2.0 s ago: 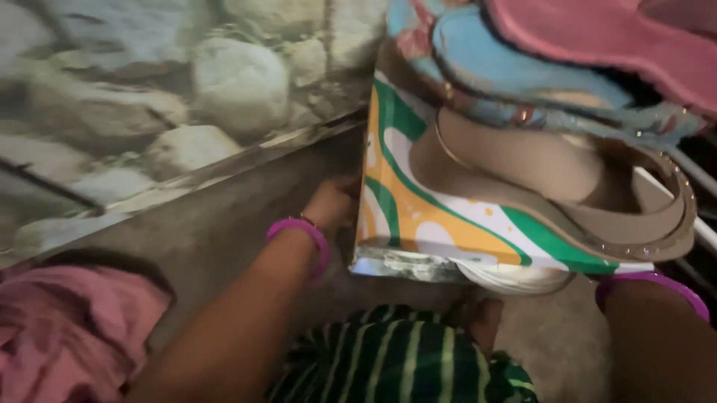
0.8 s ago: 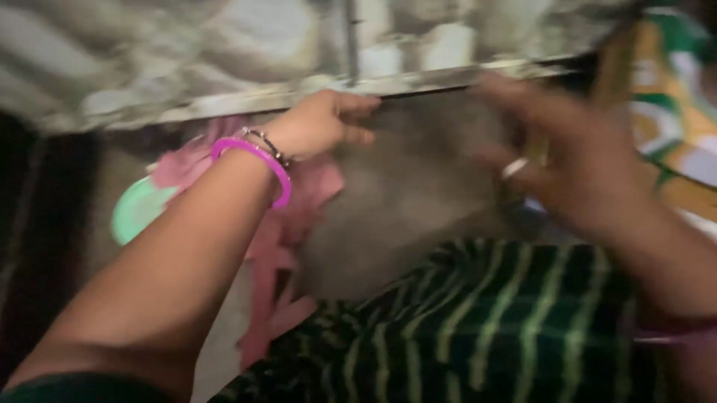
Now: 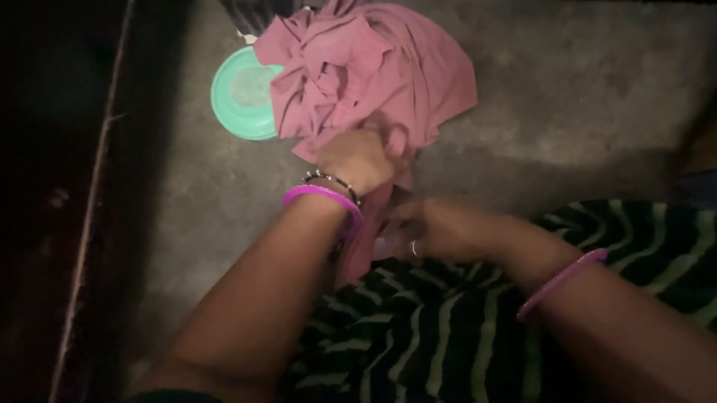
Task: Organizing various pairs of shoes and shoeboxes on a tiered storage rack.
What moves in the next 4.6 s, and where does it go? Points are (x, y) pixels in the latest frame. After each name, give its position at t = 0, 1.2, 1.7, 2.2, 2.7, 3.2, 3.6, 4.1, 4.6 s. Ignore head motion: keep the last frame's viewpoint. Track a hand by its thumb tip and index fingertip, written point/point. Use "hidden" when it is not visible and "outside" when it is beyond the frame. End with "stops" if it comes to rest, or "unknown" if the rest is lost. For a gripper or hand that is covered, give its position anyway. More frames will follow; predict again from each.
pink cross-strap sandal: (370, 218) hidden outside outside outside outside outside outside outside

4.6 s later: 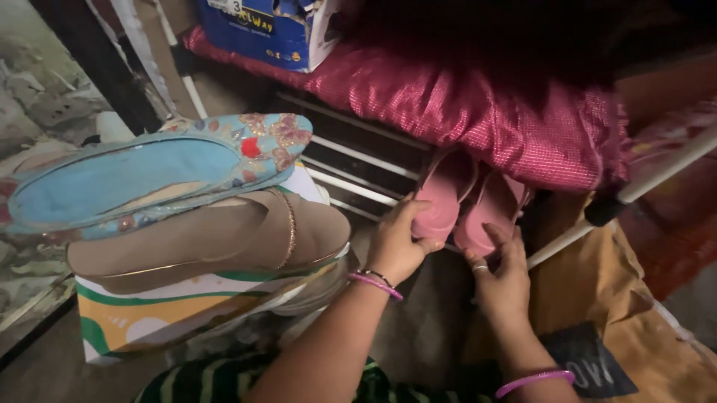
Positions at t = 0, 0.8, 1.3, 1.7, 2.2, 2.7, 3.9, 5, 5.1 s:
pink cross-strap sandal: (491, 213) (496, 244) stops
pink cross-strap sandal: (444, 196) (444, 220) stops
blue embroidered flats: (151, 177) (151, 177) (108, 244) (105, 262) outside outside (120, 317) stops
beige sandal with gold trim: (213, 241) (213, 241) (213, 241) (230, 277) (202, 279) (286, 303) (308, 312) (341, 178) (338, 173)
beige sandal with gold trim: hidden hidden outside outside outside outside (128, 186) (58, 180) (51, 181)
left hand: (440, 243)/(426, 202) (182, 185)/(147, 126) (83, 268)/(55, 191) (83, 270)/(86, 199) outside outside (78, 151)/(78, 141) (81, 213)/(33, 203) (79, 226)/(31, 215)
right hand: (467, 254)/(488, 225) (315, 252)/(352, 199) (298, 253)/(292, 220) (270, 254)/(284, 211) (279, 263)/(307, 216) (353, 287)/(359, 269) (346, 303)/(334, 292) (365, 160)/(368, 166) (362, 153)/(363, 159)

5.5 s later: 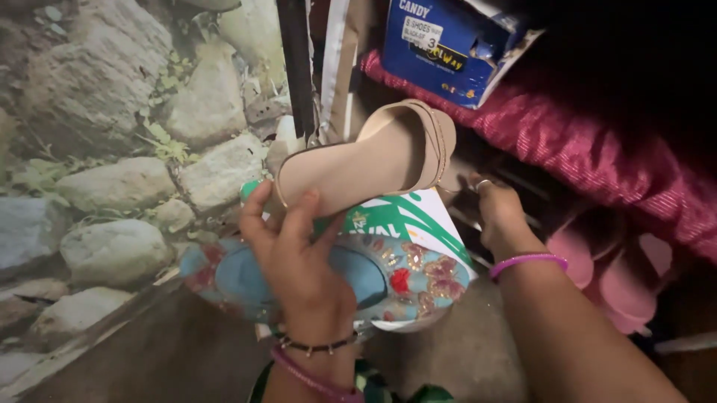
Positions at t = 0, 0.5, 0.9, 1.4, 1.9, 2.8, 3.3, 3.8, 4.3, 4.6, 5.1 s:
blue embroidered flats: (353, 280) (353, 280) (353, 280) (353, 280) (353, 280) (357, 264) outside stops
beige sandal with gold trim: (462, 181) (447, 157) (447, 157) (468, 160) (483, 162) (488, 186) stops
beige sandal with gold trim: (367, 162) (483, 183) (523, 202) (512, 207) (508, 197) (526, 215) stops
green, white and yellow Naval shoebox: (387, 226) (387, 226) (387, 226) (387, 226) (387, 226) (387, 226) (370, 231) (384, 244) (382, 238) (366, 241) (371, 245)
left hand: (304, 201)/(265, 186) (456, 193)/(408, 184) (488, 211)/(441, 182) (454, 176)/(447, 162) (459, 200)/(447, 184) (323, 228)/(317, 199) (458, 272)/(459, 239) (371, 312)/(375, 234) (389, 285)/(392, 219) (506, 233)/(467, 189) (352, 235)/(312, 204)
right hand: (482, 182)/(471, 174) (515, 171)/(482, 180) (508, 204)/(484, 211) (518, 199)/(532, 187) (506, 200)/(514, 193) (445, 243)/(438, 251) (546, 276)/(542, 258) (471, 247)/(469, 243) (486, 229)/(477, 225) (483, 229)/(467, 225) (451, 234)/(443, 227)

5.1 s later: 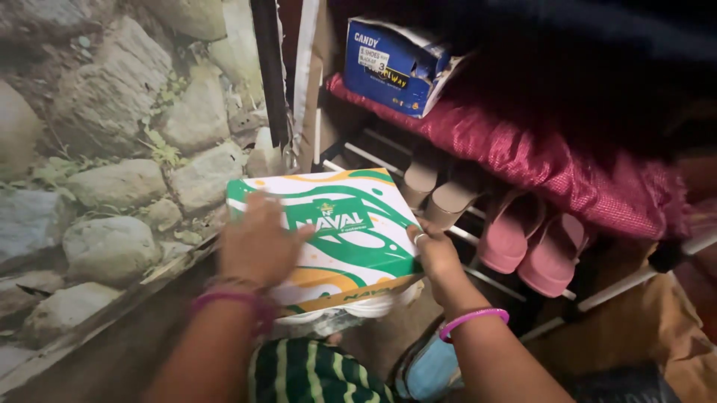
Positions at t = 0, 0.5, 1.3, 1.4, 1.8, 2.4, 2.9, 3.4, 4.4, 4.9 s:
green, white and yellow Naval shoebox: (327, 235) (325, 232) (333, 232) (339, 234) (350, 231) (345, 233) (355, 237) (445, 172) (586, 93) (560, 114)
left hand: (314, 228)/(276, 199) (436, 222)/(408, 194) (259, 218)/(261, 210) (266, 217)/(275, 212) (294, 227)/(277, 216) (265, 221)/(280, 220) (280, 228)/(304, 231) (325, 205)/(348, 181) (487, 82)/(483, 63) (467, 138)/(466, 96)
right hand: (411, 228)/(405, 222) (423, 233)/(415, 222) (426, 231)/(416, 236) (438, 229)/(419, 233) (407, 231)/(407, 231) (410, 222)/(393, 219) (415, 235)/(391, 237) (513, 224)/(487, 199) outside/(654, 64) (676, 95)/(639, 78)

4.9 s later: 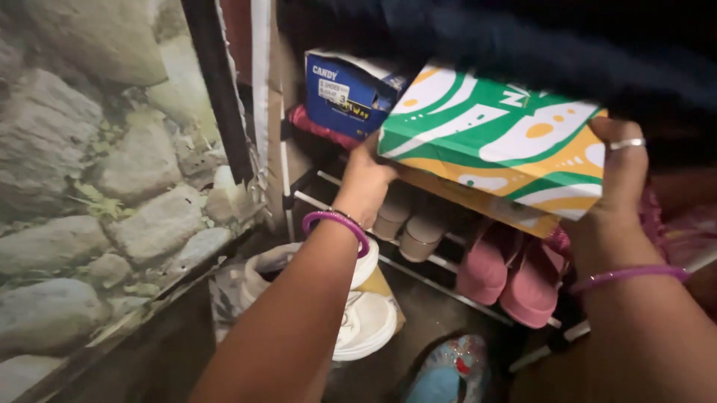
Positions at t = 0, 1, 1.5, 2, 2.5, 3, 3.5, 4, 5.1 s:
green, white and yellow Naval shoebox: (493, 146) (498, 140) (503, 141) (501, 143) (485, 134) (465, 140) stops
white sneaker: (358, 326) (358, 326) (358, 326) (358, 326) (358, 326) (358, 326) (326, 309) (335, 299) (349, 314)
white sneaker: (286, 269) (286, 269) (286, 269) (286, 269) (286, 269) (286, 269) (315, 248) (298, 240) (284, 345)
left hand: (408, 170)/(405, 127) (416, 126)/(410, 77) (417, 112)/(449, 71) (420, 132)/(439, 88) (403, 155)/(417, 82) (288, 256)/(285, 220) (289, 292)/(293, 261) (300, 277)/(292, 267) (341, 322)/(354, 276)
right hand: (598, 124)/(565, 107) (584, 112)/(557, 108) (620, 98)/(583, 95) (602, 106)/(562, 99) (577, 130)/(547, 118) (432, 251)/(455, 221) (356, 315)/(370, 283) (379, 292)/(379, 263) (395, 295)/(378, 289)

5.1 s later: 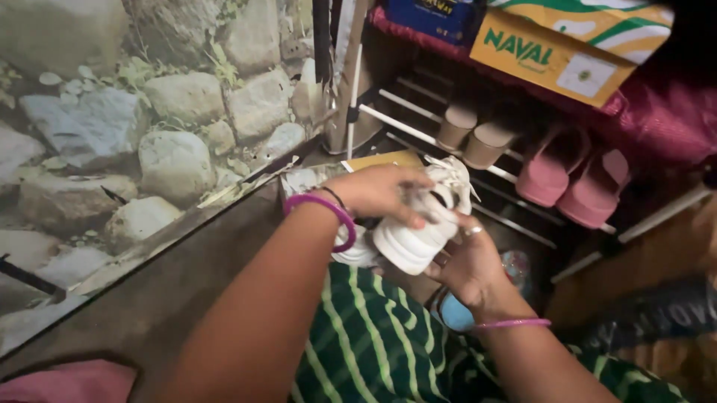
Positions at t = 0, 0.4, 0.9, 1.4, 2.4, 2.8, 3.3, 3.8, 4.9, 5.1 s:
beige sandal with gold trim: (490, 141) (490, 141) (490, 141) (490, 141) (490, 141) (490, 141) (490, 141) hidden (483, 167) (484, 163)
white sneaker: (423, 218) (450, 255) (457, 249) (418, 242) (401, 242) (403, 140) (413, 142) (435, 140) (420, 122) (420, 122)
white sneaker: (356, 246) (396, 213) (408, 205) (369, 205) (358, 204) (350, 112) (366, 116) (366, 124) (383, 102) (383, 102)
left hand: (411, 229)/(421, 195) (354, 254)/(354, 230) (399, 245)/(387, 221) (357, 243)/(344, 220) (337, 242)/(333, 213) (327, 163)/(322, 139) (351, 157)/(344, 135) (349, 160)/(343, 138) (453, 156)/(456, 133) (460, 160)/(467, 143)
right hand: (457, 216)/(435, 216) (482, 258)/(464, 252) (473, 256)/(464, 244) (427, 249)/(438, 230) (391, 292)/(408, 265) (394, 203)/(414, 177) (404, 191)/(422, 164) (409, 172)/(442, 149) (459, 184)/(476, 146) (467, 198)/(478, 152)

